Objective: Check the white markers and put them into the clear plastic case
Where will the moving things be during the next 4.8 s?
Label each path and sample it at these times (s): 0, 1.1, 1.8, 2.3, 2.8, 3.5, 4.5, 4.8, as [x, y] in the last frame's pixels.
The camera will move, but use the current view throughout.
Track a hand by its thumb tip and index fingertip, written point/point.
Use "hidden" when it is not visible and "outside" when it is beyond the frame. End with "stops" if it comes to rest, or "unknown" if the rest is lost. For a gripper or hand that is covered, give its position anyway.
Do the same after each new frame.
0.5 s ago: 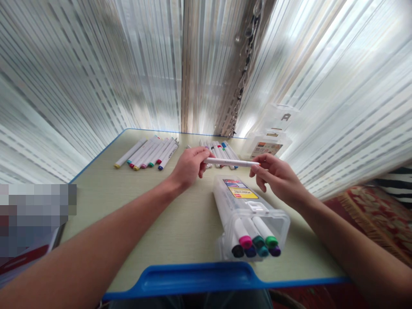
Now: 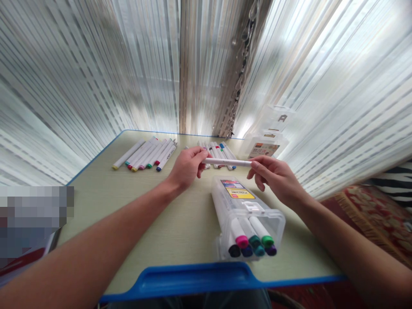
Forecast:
white marker with orange ends: [228, 162] [233, 159] [234, 158] [234, 159] [247, 169] [233, 159] [230, 158] [212, 142]
left hand: [208, 154]/[211, 161] [212, 155]/[212, 158] [216, 154]/[216, 154] [219, 152]/[219, 153] [246, 182]/[252, 166] [217, 147]/[213, 149] [224, 154]/[221, 151] [190, 140]/[190, 140]
right hand: [251, 162]/[249, 167] [253, 162]/[251, 160] [251, 164]/[245, 160] [248, 169]/[246, 162] [242, 174]/[242, 169] [247, 170]/[244, 166] [245, 173]/[242, 168] [256, 164]/[246, 163]

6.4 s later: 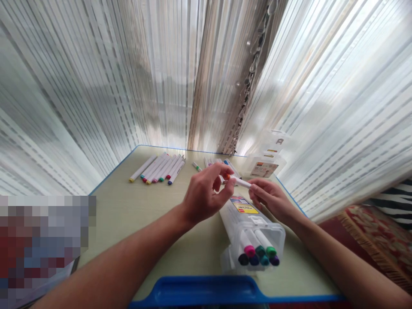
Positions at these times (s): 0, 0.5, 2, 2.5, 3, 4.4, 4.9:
white marker with orange ends: [240, 182] [218, 168] [294, 214] [308, 242] [326, 277] [248, 234] [248, 233]
left hand: [233, 179]/[233, 177] [205, 164]/[206, 162] [255, 190]/[250, 177] [229, 241]/[222, 230] [232, 246]/[226, 235] [238, 263]/[229, 249] [237, 268]/[229, 251]
right hand: [250, 187]/[246, 189] [263, 179]/[251, 182] [386, 243]/[373, 227] unknown

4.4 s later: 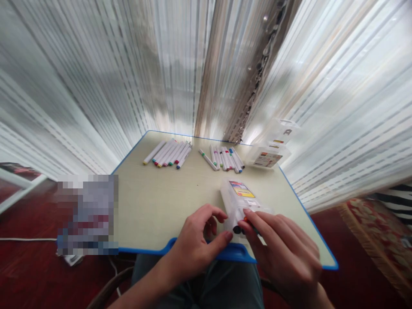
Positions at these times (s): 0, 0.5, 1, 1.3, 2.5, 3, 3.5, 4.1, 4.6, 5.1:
white marker with orange ends: [243, 213] [242, 212] [238, 197] stops
clear plastic marker case with yellow label: [243, 203] [243, 203] [243, 203] [243, 203] [243, 203] [245, 208] [242, 203] [238, 196] stops
left hand: [231, 233]/[226, 223] [230, 236]/[225, 224] [227, 230]/[221, 224] [227, 231]/[220, 224] [229, 231]/[223, 225] [229, 231]/[224, 225] [231, 220]/[228, 217] [230, 226]/[226, 227] stops
right hand: [245, 225]/[244, 213] [251, 228]/[248, 220] [292, 231]/[286, 227] [272, 222]/[267, 221] [261, 227]/[257, 227] [254, 243]/[257, 238] [253, 233]/[256, 237] [251, 233]/[259, 248] [251, 231]/[260, 247] [254, 228]/[257, 245]

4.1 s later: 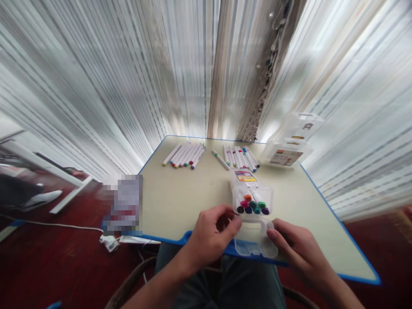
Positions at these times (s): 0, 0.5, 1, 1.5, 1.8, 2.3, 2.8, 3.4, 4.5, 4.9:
clear plastic marker case with yellow label: [250, 193] [248, 193] [248, 192] [249, 195] [248, 198] [262, 157] [255, 163] [247, 168] [248, 177] [249, 178]
left hand: [242, 222]/[239, 223] [239, 223]/[237, 219] [239, 222]/[236, 218] [235, 220]/[232, 219] [235, 212]/[227, 208] [232, 156]/[231, 155] [258, 191]/[251, 172] [249, 180]/[251, 164] [258, 203]/[253, 171] [259, 202]/[249, 157]
right hand: [266, 231]/[276, 248] [265, 229]/[276, 248] [268, 226]/[273, 244] [263, 215]/[265, 186] [246, 201]/[241, 176] [249, 169]/[249, 164] [251, 171]/[254, 170] [257, 172]/[249, 165] [256, 194]/[254, 154] [260, 196]/[262, 149]

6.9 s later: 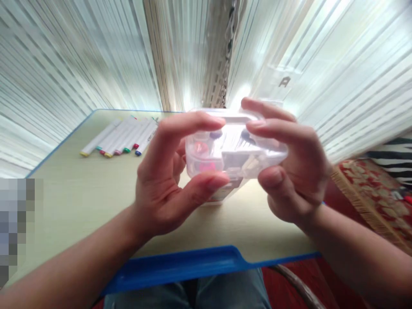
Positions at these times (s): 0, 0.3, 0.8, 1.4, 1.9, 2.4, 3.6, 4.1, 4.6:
clear plastic marker case with yellow label: [229, 159] [226, 160] [225, 166] [229, 170] [236, 169] [243, 169] [247, 169] [250, 174] [253, 171]
left hand: [230, 180]/[235, 124] [223, 178]/[226, 128] [221, 189]/[227, 133] [243, 206]/[227, 140] [236, 187]/[236, 142] [246, 186]/[241, 144] [243, 203]/[245, 144] [248, 210]/[257, 151] [258, 206]/[248, 152]
right hand: [264, 172]/[249, 129] [225, 192]/[249, 127] [221, 194]/[261, 127] [244, 192]/[254, 137] [240, 192]/[260, 138] [246, 191]/[264, 140] [245, 203]/[268, 141] [254, 206]/[262, 135] [254, 200]/[259, 139]

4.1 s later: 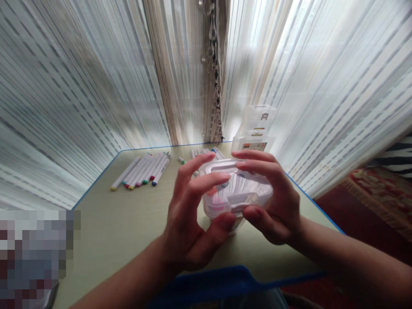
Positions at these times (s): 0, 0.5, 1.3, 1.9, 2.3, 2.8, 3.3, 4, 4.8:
clear plastic marker case with yellow label: [234, 194] [236, 192] [235, 193] [229, 189] [213, 187] [211, 176] [208, 162] [208, 178] [214, 171]
left hand: [236, 219]/[234, 180] [243, 216]/[230, 181] [233, 217]/[231, 182] [231, 211]/[208, 157] [211, 175]/[202, 160] [204, 175]/[201, 161] [210, 179]/[206, 168] [213, 186]/[213, 171] [216, 188]/[209, 168]
right hand: [241, 216]/[238, 169] [240, 212]/[237, 171] [237, 221]/[237, 173] [236, 208]/[239, 154] [217, 195]/[219, 156] [216, 194]/[209, 177] [216, 195]/[213, 164] unknown

